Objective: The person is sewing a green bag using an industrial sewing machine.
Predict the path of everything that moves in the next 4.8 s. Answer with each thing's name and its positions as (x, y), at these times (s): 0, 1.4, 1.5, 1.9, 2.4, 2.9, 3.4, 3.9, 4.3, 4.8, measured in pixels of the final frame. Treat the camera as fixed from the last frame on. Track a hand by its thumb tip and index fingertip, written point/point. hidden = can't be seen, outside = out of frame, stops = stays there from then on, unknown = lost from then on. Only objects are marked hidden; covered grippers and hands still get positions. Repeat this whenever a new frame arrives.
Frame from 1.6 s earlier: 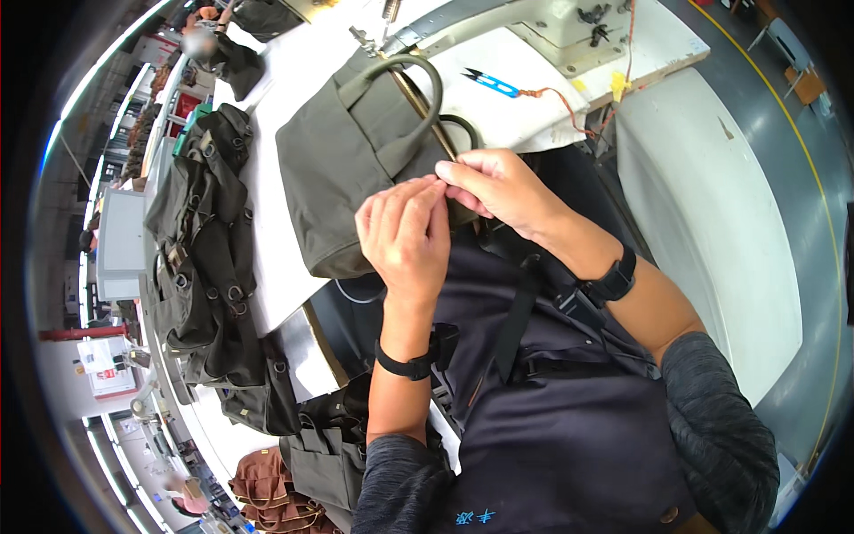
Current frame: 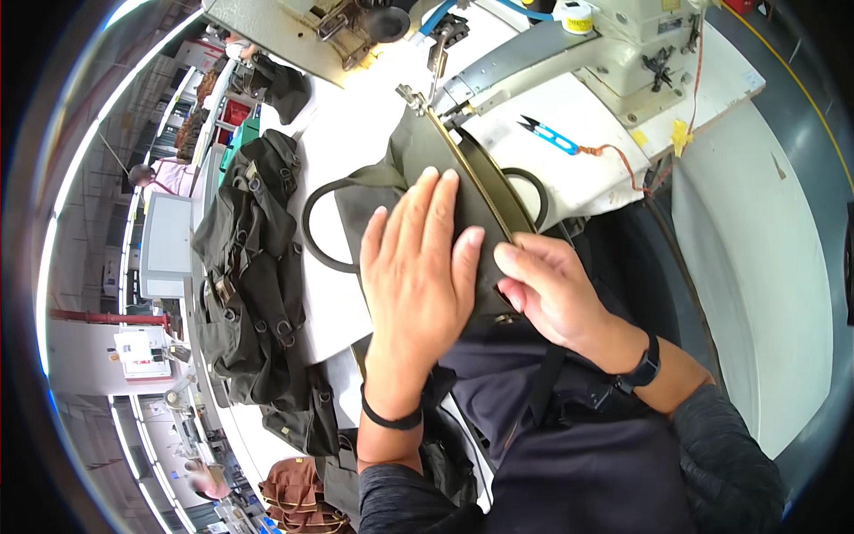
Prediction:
olive green canvas bag with loop handles and zipper: (434, 214) (411, 178) (411, 178) (396, 173) (377, 164) (381, 169) (373, 157) stops
left hand: (471, 233)/(447, 177) (445, 167)/(423, 129) (447, 171)/(426, 135) (435, 160)/(431, 137) (428, 157)/(413, 134) (440, 169)/(429, 143) (431, 151)/(427, 140) (422, 138)/(416, 126) (422, 132)/(415, 124) unknown
right hand: (504, 247)/(518, 279) (472, 187)/(490, 221) (470, 186)/(489, 220) (458, 164)/(479, 195) (436, 134)/(449, 162) (445, 132)/(449, 157) (442, 128)/(439, 144) (444, 122)/(441, 139) (433, 90)/(437, 106) (433, 92)/(444, 112)

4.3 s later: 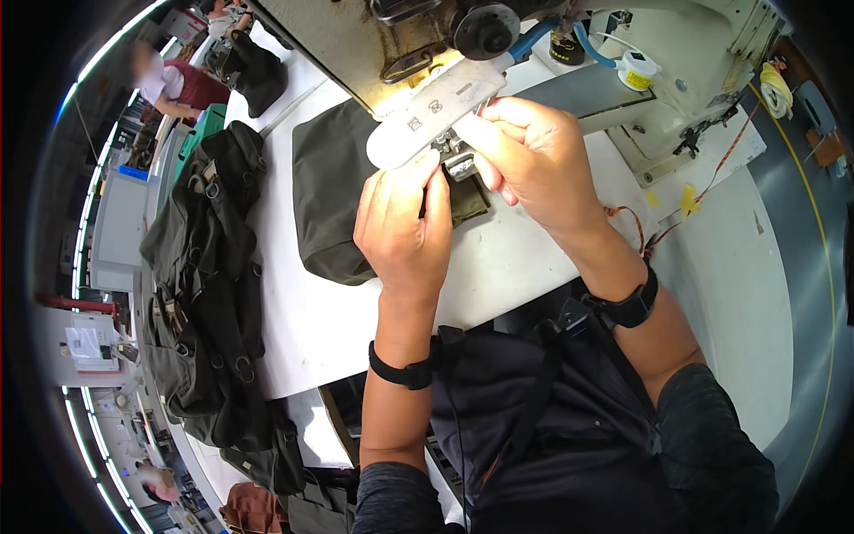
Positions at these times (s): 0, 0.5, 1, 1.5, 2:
olive green canvas bag with loop handles and zipper: (371, 184) (370, 188) (370, 191) (377, 187) (387, 233)

